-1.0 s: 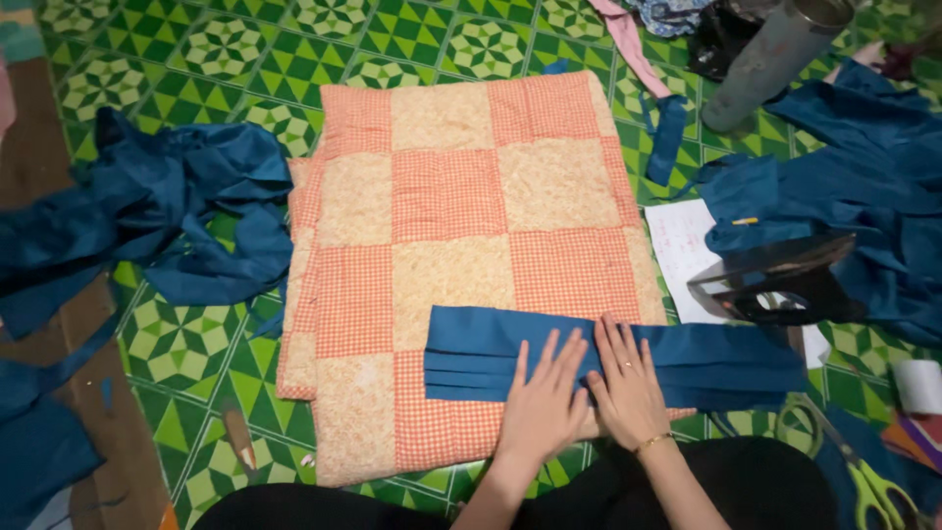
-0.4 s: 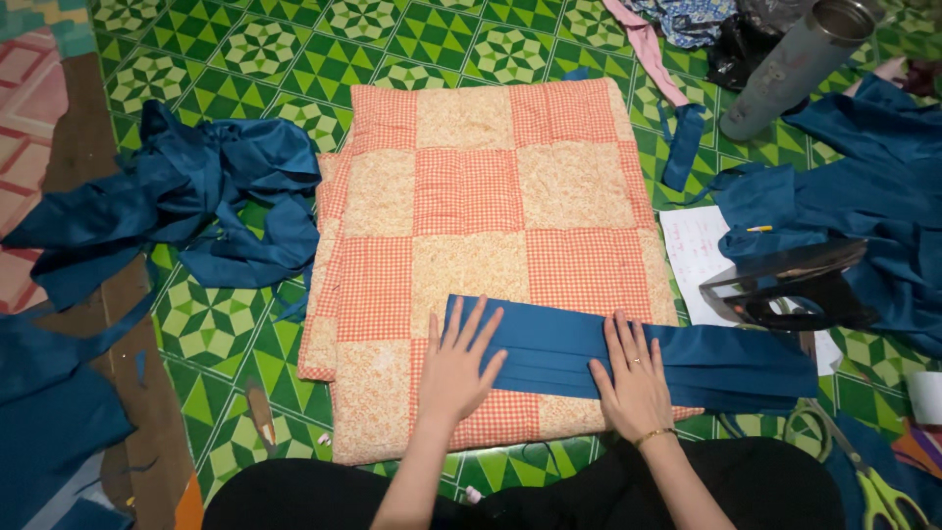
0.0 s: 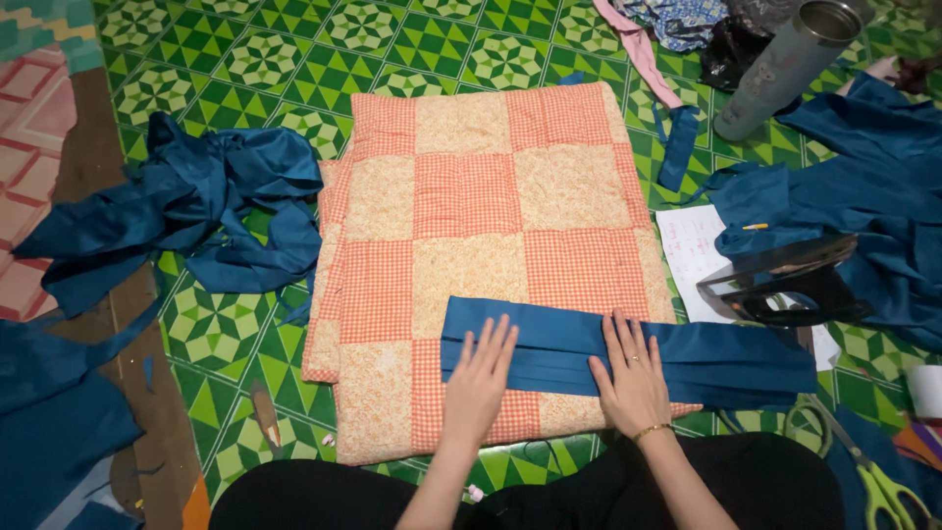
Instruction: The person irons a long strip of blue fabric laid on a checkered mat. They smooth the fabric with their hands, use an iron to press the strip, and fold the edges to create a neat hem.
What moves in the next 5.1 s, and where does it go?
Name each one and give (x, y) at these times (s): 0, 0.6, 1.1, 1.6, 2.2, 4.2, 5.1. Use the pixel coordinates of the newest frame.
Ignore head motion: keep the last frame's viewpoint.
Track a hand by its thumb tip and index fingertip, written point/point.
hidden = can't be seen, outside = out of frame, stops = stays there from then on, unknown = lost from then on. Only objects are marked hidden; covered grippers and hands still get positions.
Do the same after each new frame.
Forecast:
black and silver clothes iron: (787, 281) (787, 281) (787, 281) (787, 281) (787, 281) outside (510, 358)
left hand: (492, 361)/(510, 322) (504, 374)/(484, 320) (483, 362)/(476, 321) (480, 362)/(475, 320) (477, 362)/(471, 321) (481, 362)/(475, 320) (471, 359)/(467, 318)
right hand: (592, 359)/(608, 315) (601, 356)/(609, 316) (604, 354)/(613, 314) (649, 347)/(665, 317) (704, 341)/(716, 330) outside (515, 311)/(537, 316)

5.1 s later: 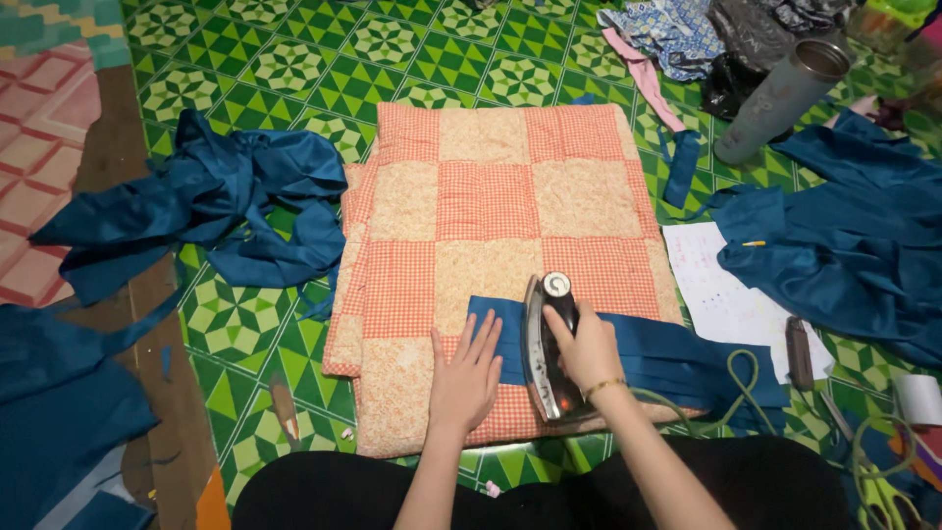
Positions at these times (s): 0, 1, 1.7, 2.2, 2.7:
black and silver clothes iron: (551, 350) (520, 346) (494, 344) (481, 341) (478, 325)
left hand: (499, 358)/(496, 318) (474, 351)/(471, 313) (419, 336)/(410, 309) (381, 330)/(382, 316) (390, 335)/(385, 318)
right hand: (546, 310)/(565, 317) (520, 305)/(541, 315) (497, 303)/(515, 314) (483, 299)/(505, 310) (475, 287)/(499, 297)

